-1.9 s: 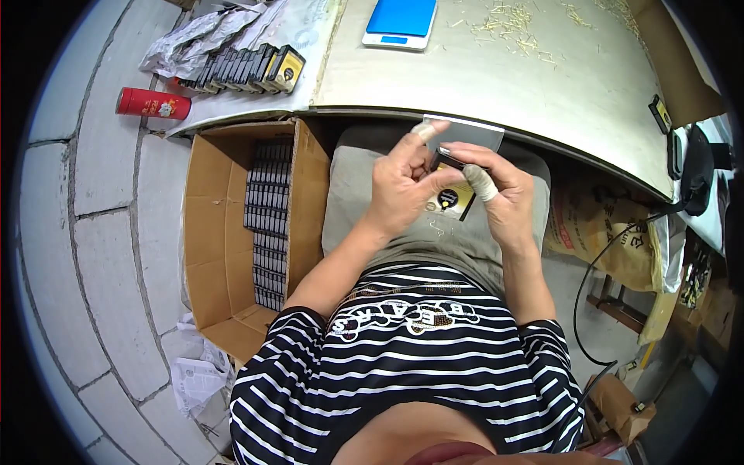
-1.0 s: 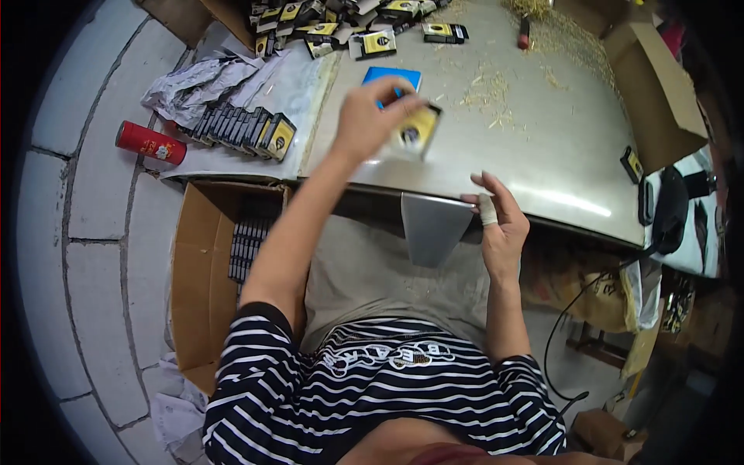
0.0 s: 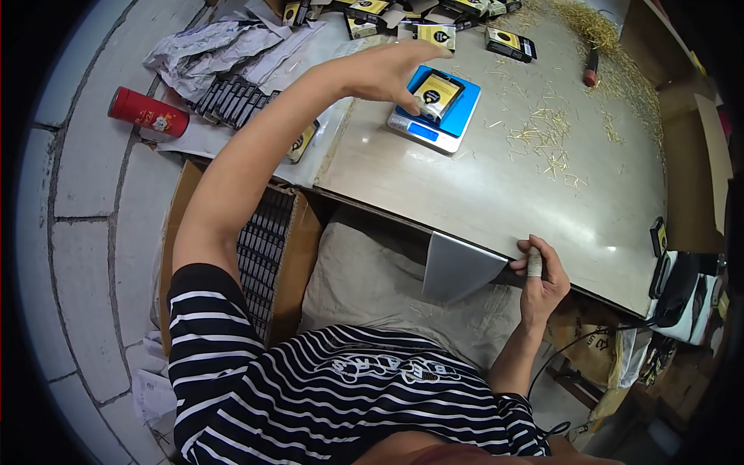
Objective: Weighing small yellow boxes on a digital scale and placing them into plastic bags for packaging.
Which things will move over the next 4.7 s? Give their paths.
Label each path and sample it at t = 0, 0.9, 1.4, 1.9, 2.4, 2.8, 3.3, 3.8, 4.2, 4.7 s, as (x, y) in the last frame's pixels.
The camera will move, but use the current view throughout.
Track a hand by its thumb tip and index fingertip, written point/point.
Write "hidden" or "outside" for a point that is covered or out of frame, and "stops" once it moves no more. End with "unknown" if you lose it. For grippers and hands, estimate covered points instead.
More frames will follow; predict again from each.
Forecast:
small yellow and black box: (436, 37) (436, 37) (460, 21) (432, 218) (425, 305) (427, 309) (415, 316) (449, 289) (454, 202) (440, 92)
bunch of small gold pins: (544, 137) (544, 137) (519, 140) (508, 148) (474, 182) (445, 290) hidden hidden hidden hidden
left hand: (415, 110)/(444, 51) (331, 125)/(353, 80) (453, 31)/(447, 5) (434, 233)/(426, 212) (426, 302)/(429, 295) (422, 313)/(440, 287) (428, 308)/(431, 303) (411, 292)/(421, 251) (400, 266)/(407, 241) (384, 181)/(394, 172)
right hand: (533, 253)/(533, 236) (562, 230)/(559, 216) (519, 82)/(540, 65) (522, 133)/(520, 111) (482, 188)/(478, 152) (483, 289)/(466, 255) (453, 313)/(444, 294) (487, 288)/(484, 273) (501, 214)/(491, 211) (586, 111)/(585, 98)

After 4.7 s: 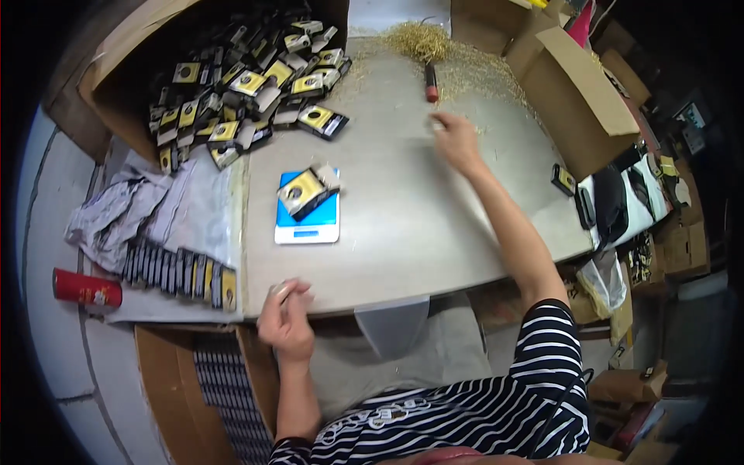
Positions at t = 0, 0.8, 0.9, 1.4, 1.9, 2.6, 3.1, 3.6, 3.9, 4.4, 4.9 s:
small yellow and black box: (306, 193) (306, 193) (306, 193) (306, 193) (315, 186) (365, 252) (371, 264) (355, 260) (360, 261) (366, 269) (370, 270)
bunch of small gold pins: hidden (431, 129) (425, 147) (402, 190) stops
left hand: (294, 293)/(297, 282) (290, 279)/(293, 269) (282, 281)/(284, 270) (258, 199)/(251, 186) (321, 202)/(294, 172) (368, 269)/(354, 233) (376, 280)/(358, 233) (368, 270)/(336, 228) (374, 273)/(346, 228) (376, 278)/(352, 236) (379, 284)/(359, 244)
right hand: (441, 129)/(436, 117) (451, 129)/(450, 107) (443, 144)/(443, 118) (432, 179)/(425, 163) (373, 242)/(376, 236) (391, 235)/(388, 229) (410, 233)/(411, 236) (408, 228)/(406, 227) (418, 214)/(416, 212) (394, 231)/(393, 222) (400, 236)/(400, 234)

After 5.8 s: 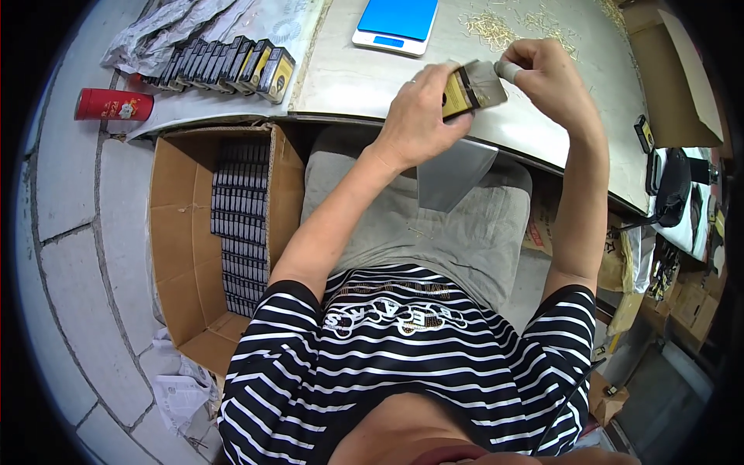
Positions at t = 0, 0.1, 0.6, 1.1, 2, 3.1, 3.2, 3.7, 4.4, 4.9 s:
small yellow and black box: (463, 92) (469, 96) (462, 88) (452, 87) (405, 6) (390, 11) (394, 9) (419, 11) (455, 224) (431, 240)
left hand: (467, 118)/(455, 69) (470, 122)/(459, 73) (469, 112)/(455, 66) (465, 109)/(449, 61) (411, 16)/outside outside (402, 6)/outside (447, 31)/outside (462, 252)/(457, 208) (444, 244)/(402, 159)
right hand: (505, 68)/(509, 72) (500, 62)/(503, 66) (491, 62)/(490, 65) (499, 78)/(499, 77) (498, 91)/(500, 91) (521, 120)/(525, 118) (521, 120)/(524, 117) (516, 119)/(518, 118) (508, 197)/(464, 176) (451, 225)/(446, 203)

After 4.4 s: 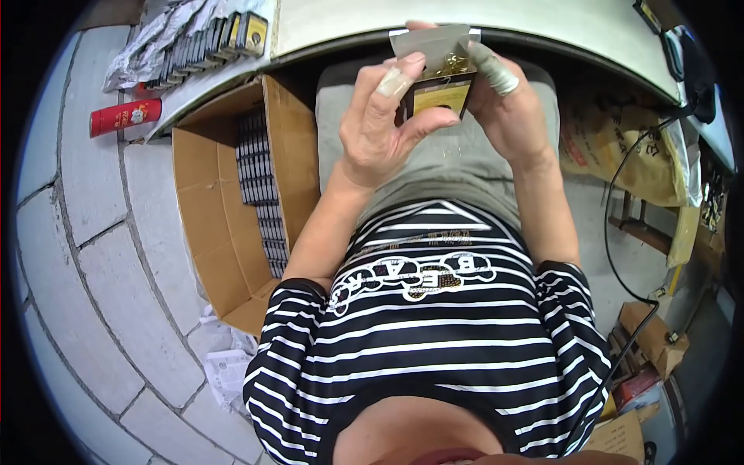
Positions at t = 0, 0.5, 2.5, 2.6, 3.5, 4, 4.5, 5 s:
small yellow and black box: (437, 93) (423, 125) (263, 25) stops
small yellow and black box: hidden hidden outside outside (440, 138) (446, 135) (446, 136) (431, 127)
bunch of small gold pins: hidden hidden outside outside outside (450, 63) hidden hidden
left hand: (456, 124)/(419, 63) (432, 118)/(358, 44) outside outside (443, 125)/(448, 117) (441, 141)/(448, 115) (442, 143)/(449, 119) (431, 131)/(434, 111)
right hand: (482, 45)/(428, 41) (433, 96)/(424, 78) outside outside outside (492, 88)/(465, 64) (460, 128)/(437, 110) (457, 107)/(446, 96)

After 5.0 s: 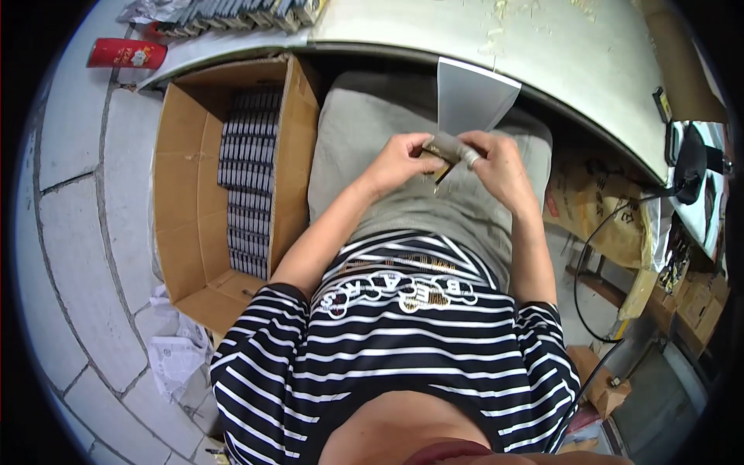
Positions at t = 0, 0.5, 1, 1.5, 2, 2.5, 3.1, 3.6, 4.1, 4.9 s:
small yellow and black box: (439, 160) outside outside outside outside (406, 113) (441, 174) (442, 183) (472, 96) outside
left hand: (440, 165)/(446, 146) (393, 82)/(403, 74) (411, 82)/(420, 74) outside outside (417, 112)/(411, 93) (437, 173)/(446, 156) (438, 175)/(445, 169) (388, 94)/(396, 79) (403, 87)/(413, 76)
right hand: (472, 149)/(464, 137) outside (490, 32)/(471, 9) (555, 50)/(541, 14) (535, 72)/(511, 44) (535, 77)/(511, 45) (511, 148)/(483, 110) (466, 164)/(461, 150) (510, 99)/(503, 82) (457, 34)/(445, 14)

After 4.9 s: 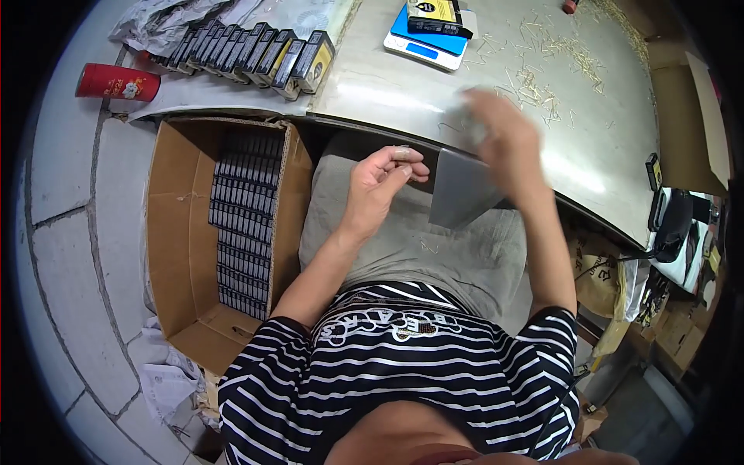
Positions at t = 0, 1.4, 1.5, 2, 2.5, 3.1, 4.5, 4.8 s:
small yellow and black box: (436, 14) (447, 15) (445, 15) (392, 188) (428, 234) (434, 226) (428, 248) (415, 257)
left hand: (410, 169)/(421, 157) (447, 12)/outside (448, 28)/outside (409, 191)/(406, 168) (434, 239)/(439, 226) (436, 242)/(437, 219) (433, 245)/(425, 177) (411, 224)/(417, 190)
right hand: (473, 115)/(464, 92) (504, 84)/(490, 54) (500, 90)/(484, 60) (551, 176)/(544, 141) (499, 225)/(481, 192) (475, 237)/(475, 220) (455, 232)/(450, 224) (427, 266)/(424, 226)

